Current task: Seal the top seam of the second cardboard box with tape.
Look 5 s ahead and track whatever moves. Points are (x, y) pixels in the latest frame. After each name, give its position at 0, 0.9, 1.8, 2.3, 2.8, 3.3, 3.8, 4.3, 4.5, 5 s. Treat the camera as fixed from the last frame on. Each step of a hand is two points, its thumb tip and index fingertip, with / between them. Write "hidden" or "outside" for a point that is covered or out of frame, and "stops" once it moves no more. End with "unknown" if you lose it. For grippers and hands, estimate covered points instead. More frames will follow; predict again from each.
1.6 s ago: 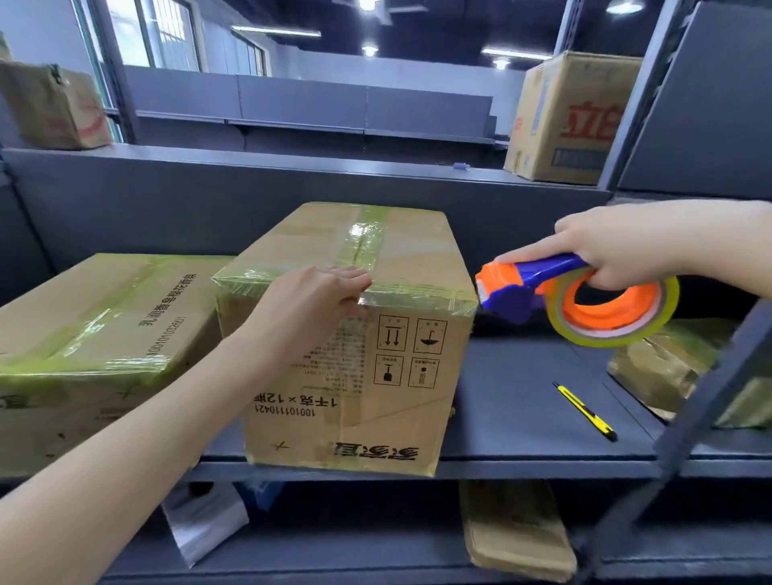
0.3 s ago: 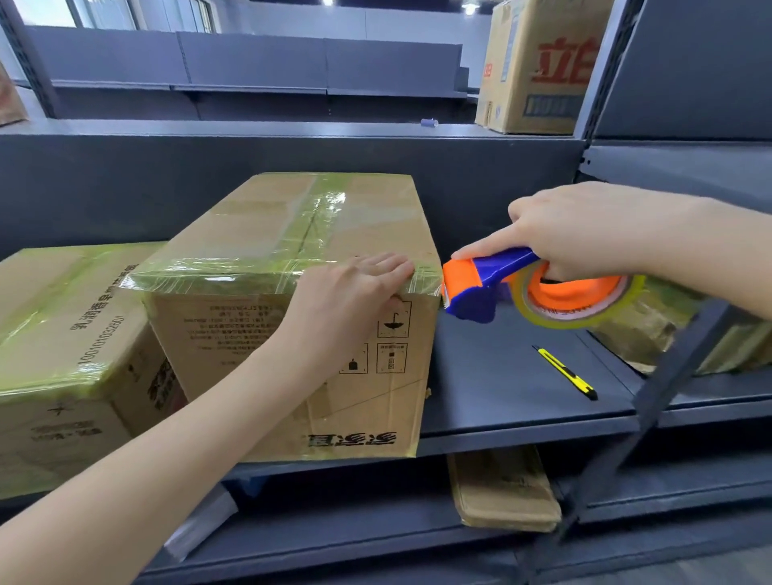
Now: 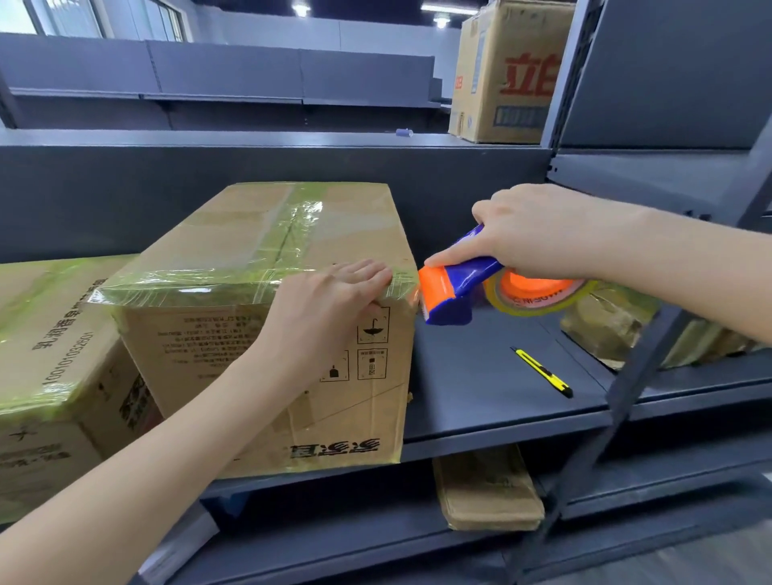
orange and blue tape dispenser: (501, 282) (462, 182) (262, 212) (267, 215) stops
left hand: (368, 306)/(380, 283) (395, 299)/(380, 237) (76, 274)/(69, 322) (109, 308)/(116, 335) (127, 290)/(111, 240) (167, 293)/(182, 259) (209, 287)/(216, 263) (331, 293)/(336, 256) (370, 285)/(368, 250) (406, 291)/(398, 265)
right hand: (467, 257)/(406, 264) (439, 194)/(434, 111) (202, 238)/(208, 197) (108, 300)/(86, 258) (120, 298)/(94, 251) (210, 286)/(187, 251) (267, 289)/(222, 251) (364, 284)/(329, 259) (434, 261)/(397, 230) (407, 298)/(391, 254)

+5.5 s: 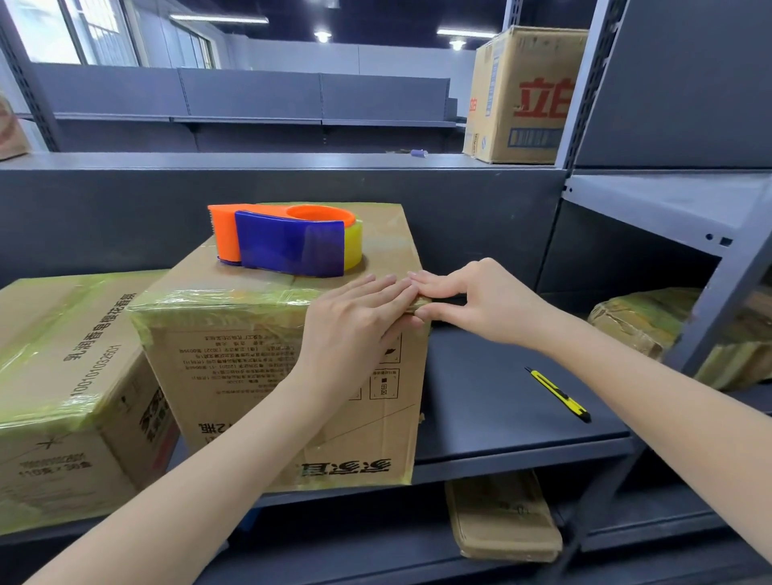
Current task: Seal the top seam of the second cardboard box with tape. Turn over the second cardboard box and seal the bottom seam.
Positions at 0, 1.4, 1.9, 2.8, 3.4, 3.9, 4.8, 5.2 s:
orange and blue tape dispenser: (286, 238) (289, 239) (225, 240) (20, 364) stops
large cardboard disinfectant box: (289, 345) (289, 345) (289, 345) (289, 345) (289, 345) (303, 350) (344, 355) (341, 354)
left hand: (419, 311)/(410, 287) (195, 286)/(211, 263) (159, 260)/(165, 213) outside (115, 390)/(107, 332) (197, 364)/(169, 295) (383, 352)/(371, 308) (354, 377)/(339, 300)
right hand: (415, 309)/(403, 279) (296, 254)/(311, 209) (229, 253)/(240, 235) (2, 382)/(23, 362) (78, 335)/(93, 308) (155, 321)/(145, 274) (447, 336)/(454, 282) (438, 346)/(450, 284)

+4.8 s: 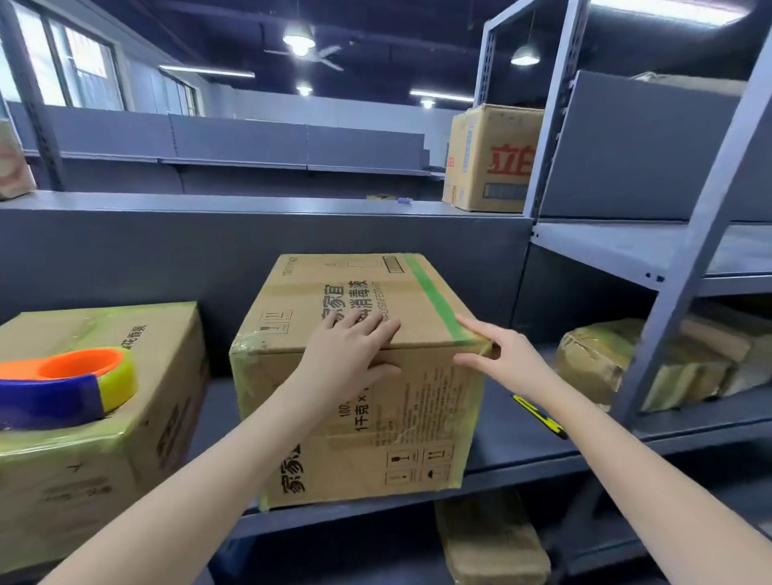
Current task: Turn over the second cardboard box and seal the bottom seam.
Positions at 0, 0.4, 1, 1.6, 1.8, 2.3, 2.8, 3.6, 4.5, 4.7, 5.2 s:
large cardboard disinfectant box: (359, 374) (357, 373) (366, 369) (320, 364) (296, 363) (314, 360) (329, 368) (328, 383) (329, 376) (338, 377) (344, 370)
left hand: (398, 369)/(383, 333) (372, 392)/(355, 326) (310, 373)/(277, 311) (302, 320)/(275, 219) (338, 294)/(338, 175) (418, 334)/(412, 278) (416, 320)/(405, 262) (338, 308)/(303, 334) (291, 301)/(273, 289) (302, 301)/(284, 290) (311, 291)/(284, 291)
right hand: (451, 355)/(453, 310) (443, 363)/(449, 312) (331, 382)/(327, 309) (317, 343)/(330, 275) (328, 330)/(355, 275) (389, 385)/(408, 329) (403, 351)/(454, 295) (383, 303)/(364, 312) (364, 321)/(364, 293) (389, 314)/(378, 289) (397, 307)/(383, 282)

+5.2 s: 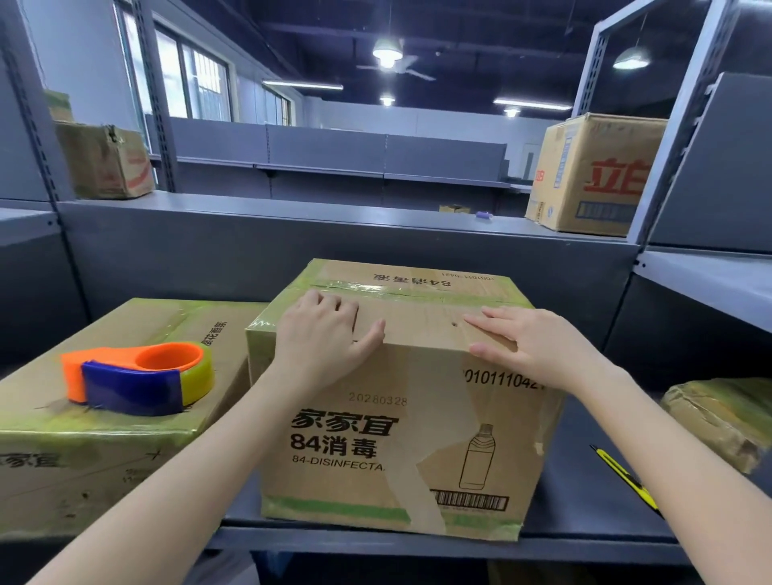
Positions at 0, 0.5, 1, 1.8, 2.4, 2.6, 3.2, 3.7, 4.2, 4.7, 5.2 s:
orange and blue tape dispenser: (137, 379) (137, 379) (121, 380) (123, 364) (229, 246) (314, 243) (383, 258) (402, 257) (425, 269) stops
large cardboard disinfectant box: (404, 393) (430, 378) stops
left hand: (383, 315)/(354, 308) (259, 297)/(280, 280) (58, 375)/(84, 355) (65, 366)/(34, 371) (165, 242)/(157, 243) (256, 243)/(248, 242) (324, 258)/(326, 257) (272, 256)/(268, 254) (291, 297)/(289, 302) (297, 311)/(279, 325) (341, 294)/(349, 275)
right hand: (477, 345)/(459, 309) (351, 327)/(360, 302) (102, 377)/(139, 354) (78, 367)/(96, 319) (235, 241)/(181, 193) (317, 237)/(275, 195) (392, 246)/(350, 219) (403, 248)/(358, 221) (424, 258)/(376, 243) (420, 260)/(375, 248) (418, 253)/(374, 251)

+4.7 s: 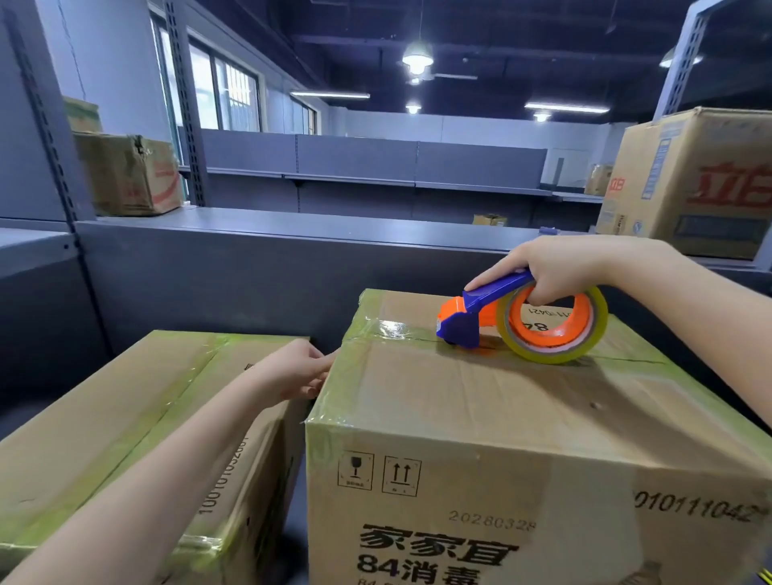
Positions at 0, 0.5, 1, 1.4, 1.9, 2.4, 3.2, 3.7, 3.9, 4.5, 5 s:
orange and blue tape dispenser: (522, 316) (514, 318) (512, 321) (518, 322) (517, 320) (532, 320) (600, 332) (632, 326) (714, 337) (689, 347) (747, 361)
left hand: (350, 362)/(328, 383) (414, 350)/(418, 319) (426, 359)/(420, 321) (436, 380)/(422, 322) (470, 377)/(430, 322) (490, 391)/(430, 326) (574, 401)/(512, 329) (603, 400)/(510, 331) (614, 401)/(516, 333) (676, 412)/(592, 339) (700, 417)/(582, 343)
right hand: (517, 302)/(455, 286) (512, 292)/(451, 288) (507, 292)/(444, 276) (508, 297)/(444, 281) (509, 291)/(443, 285) (543, 293)/(479, 281) (595, 296)/(532, 296) (638, 300)/(571, 286) (717, 315)/(641, 305) (692, 323)/(624, 305) (759, 337)/(689, 310)

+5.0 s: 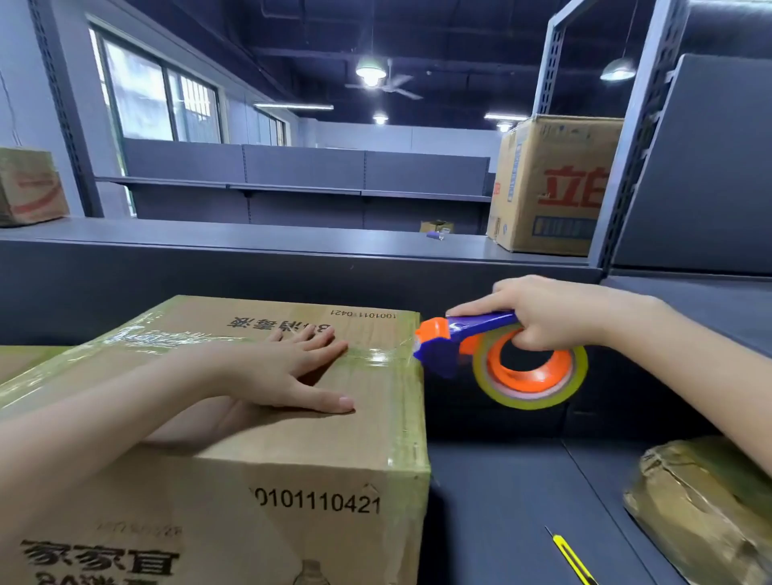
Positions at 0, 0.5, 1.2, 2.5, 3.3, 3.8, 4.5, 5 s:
orange and blue tape dispenser: (501, 353) (503, 371) (505, 384) (327, 310) (264, 326) stops
large cardboard disinfectant box: (223, 452) (223, 452) (223, 452) (223, 452) (223, 452) (187, 500) (240, 493) (247, 489)
left hand: (354, 409)/(355, 342) (428, 408)/(418, 345) (430, 413)/(421, 348) (233, 357)/(250, 333) (133, 349)/(167, 326) (41, 484)/(132, 418) (212, 457)/(228, 409) (213, 338)/(205, 322)
right hand: (500, 329)/(433, 305) (501, 345)/(441, 315) (502, 350)/(439, 335) (314, 326)/(299, 264) (52, 410)/(132, 354) (240, 424)/(241, 393) (319, 488)/(267, 405) (291, 371)/(299, 362)

